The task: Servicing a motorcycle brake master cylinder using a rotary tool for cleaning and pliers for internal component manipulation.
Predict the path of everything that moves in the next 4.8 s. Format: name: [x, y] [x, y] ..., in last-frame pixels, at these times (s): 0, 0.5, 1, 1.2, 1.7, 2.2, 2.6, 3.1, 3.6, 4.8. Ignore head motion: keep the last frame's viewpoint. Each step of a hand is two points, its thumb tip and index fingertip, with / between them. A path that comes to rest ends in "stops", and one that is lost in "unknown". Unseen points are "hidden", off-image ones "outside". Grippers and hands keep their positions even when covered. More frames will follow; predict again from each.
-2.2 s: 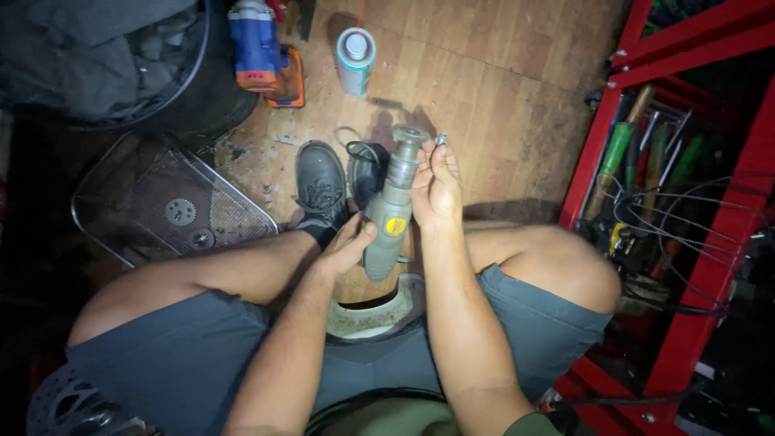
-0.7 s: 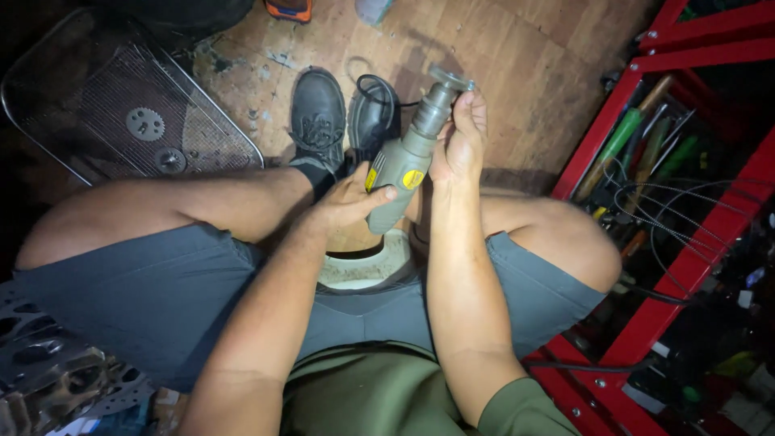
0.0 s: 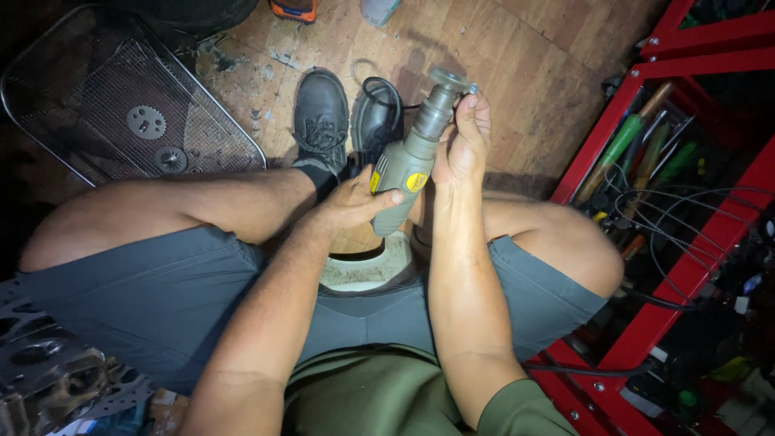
small silver bolt: [472, 90] [470, 88] [470, 87] [468, 88] [468, 91] [460, 99] [459, 96] [462, 92] [510, 114] [436, 119]
left hand: [411, 192]/[375, 166] [411, 193]/[374, 165] [410, 193]/[374, 165] [409, 192]/[372, 164] [409, 192]/[372, 164] [410, 194]/[373, 166] [409, 192]/[373, 164] [409, 192]/[373, 164] [398, 187]/[379, 169] [420, 143]/[419, 112]
right hand: [472, 95]/[466, 94] [471, 95]/[465, 94] [473, 95]/[464, 99] [474, 95]/[464, 97] [479, 95]/[458, 96] [468, 95]/[457, 103] [467, 94]/[460, 100] [468, 95]/[462, 98] [519, 114]/[504, 120] [447, 114]/[430, 122]

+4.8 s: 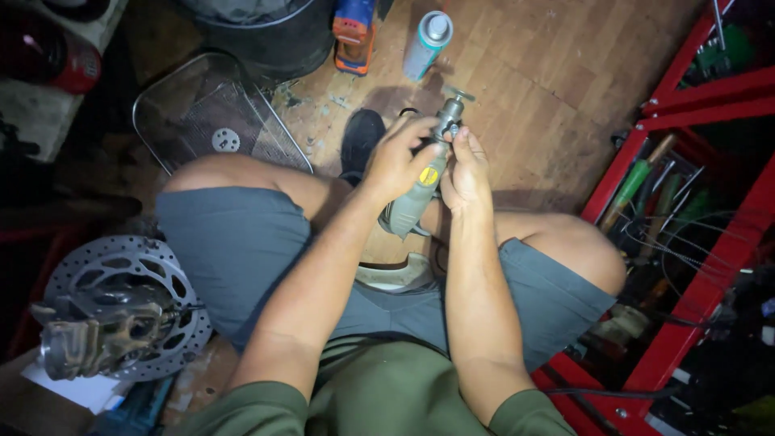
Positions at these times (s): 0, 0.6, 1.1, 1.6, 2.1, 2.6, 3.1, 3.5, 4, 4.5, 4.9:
grey-green electric drill with wire wheel: [426, 173] [429, 165] [435, 165] [444, 174] [438, 178] [435, 173] [422, 161] [414, 165] [408, 188] [406, 186] [402, 193]
small silver bolt: [454, 130] [145, 50] hidden hidden hidden hidden hidden hidden hidden hidden hidden
small silver bolt: hidden hidden hidden hidden hidden [384, 34] hidden hidden hidden [452, 133] [449, 127]
left hand: [441, 146]/[440, 120] [153, 64]/[152, 78] [271, 187]/[271, 190] [282, 110]/[283, 98] [310, 103]/[309, 106] [369, 43]/[375, 38] [458, 156]/[451, 155] [430, 121]/[422, 143] [413, 184]/[395, 163] [384, 177]/[384, 186] [384, 178]/[373, 195]
right hand: [464, 128]/[450, 135] [496, 125]/[451, 121] [500, 116]/[465, 120] [501, 119]/[469, 123] [501, 127]/[461, 131] [500, 130]/[479, 133] [459, 135]/[452, 131] [468, 141]/[446, 135] [471, 146]/[460, 141] [451, 137]/[455, 128] [450, 133]/[452, 127]

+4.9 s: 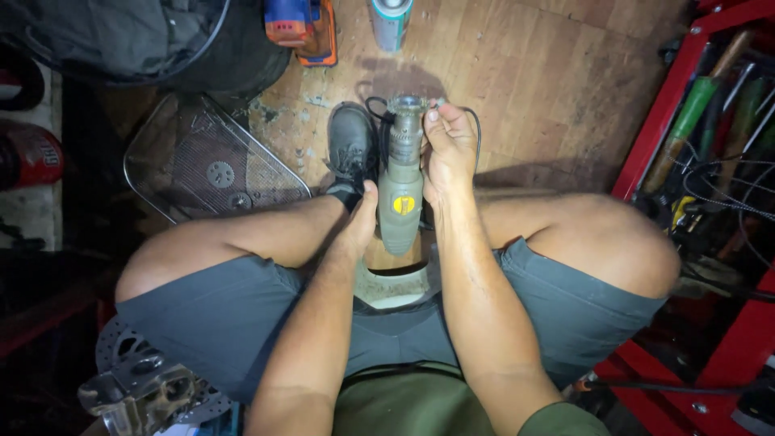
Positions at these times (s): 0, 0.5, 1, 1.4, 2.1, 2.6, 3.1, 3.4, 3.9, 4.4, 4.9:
small silver bolt: [432, 104] [444, 103] [447, 103] [448, 103] [446, 105] [444, 106] [444, 106] [444, 107] [439, 112] [442, 103] [443, 104]
left hand: [376, 177]/[374, 191] [378, 172]/[388, 192] [380, 169]/[393, 190] stops
right hand: [434, 111]/[436, 102] [440, 113]/[444, 109] [442, 113]/[444, 107] [448, 113]/[446, 108] [446, 115]/[448, 110] [444, 116]/[446, 109] [447, 116]/[447, 112] [450, 113]/[447, 111] [447, 111]/[439, 113] [455, 103]/[443, 111] [457, 98]/[440, 112]

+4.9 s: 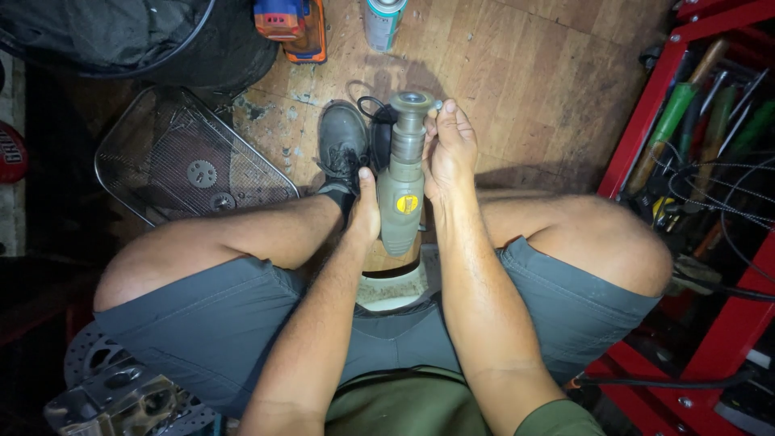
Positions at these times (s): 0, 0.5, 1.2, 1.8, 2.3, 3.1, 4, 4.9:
left hand: [366, 165]/[383, 188] [365, 165]/[381, 188] [375, 186]/[378, 179] [375, 180]/[379, 189] stops
right hand: [452, 100]/[435, 113] [443, 100]/[434, 111] [436, 103]/[428, 113] [447, 106]/[435, 117] [448, 106]/[438, 117] [450, 103]/[437, 118] [457, 99]/[442, 131] [455, 97]/[437, 130]

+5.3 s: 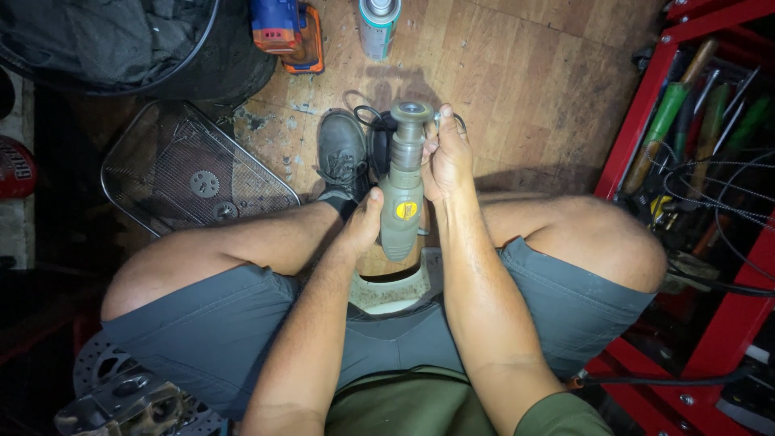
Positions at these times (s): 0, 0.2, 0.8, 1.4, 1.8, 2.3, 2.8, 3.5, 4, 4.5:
grey-green electric drill with wire wheel: [403, 190] [404, 189] [403, 189] [400, 192] [406, 203] [404, 206] [413, 207] [398, 199] [403, 200] [407, 198]
small silver bolt: [437, 116] [436, 115] [435, 117] [525, 143] [635, 272] [633, 283] [493, 130] [445, 130] [444, 132] [448, 127]
left hand: [378, 183]/[384, 185] [377, 186]/[383, 187] [376, 185]/[384, 186] [397, 173]/[392, 191] [392, 181]/[407, 194] [398, 183]/[407, 194] [420, 184]/[427, 196] [377, 192]/[374, 202] [381, 191]/[378, 195] [383, 191]/[382, 195]
right hand: [449, 103]/[437, 137] [448, 104]/[436, 137] [445, 106]/[439, 138] [551, 121]/[506, 172] [654, 242]/[594, 285] [677, 267]/[589, 291] [500, 132]/[489, 136] [454, 129]/[443, 130] [452, 131]/[444, 131] [459, 128]/[449, 128]

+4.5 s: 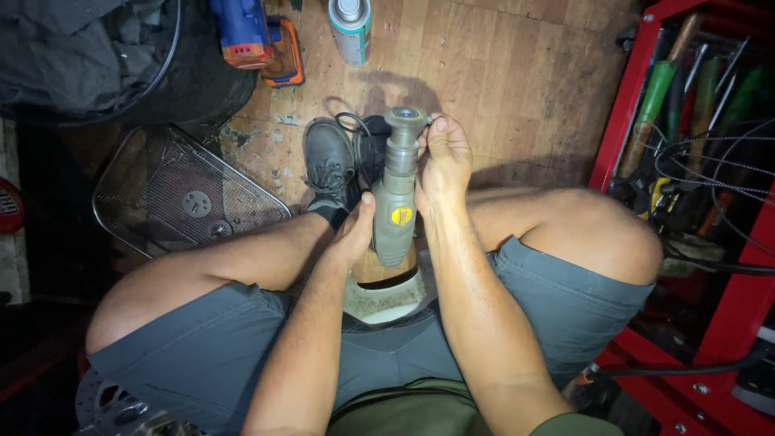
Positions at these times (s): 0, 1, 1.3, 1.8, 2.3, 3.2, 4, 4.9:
small silver bolt: [429, 120] [507, 145] [553, 182] [454, 162] [392, 149] hidden hidden hidden
left hand: [369, 191]/[371, 196] [371, 181]/[370, 191] [364, 183]/[367, 192] [367, 176]/[364, 179] [390, 160]/[388, 146] [244, 221]/[240, 214] [247, 145]/[243, 138] [272, 146]/[275, 146]
right hand: [439, 119]/[430, 121] [513, 132]/[499, 144] [575, 170]/[541, 178] [417, 125]/[398, 134] [400, 136]/[394, 139] [466, 127]/[447, 120] [467, 104]/[426, 91] [472, 109]/[443, 97]

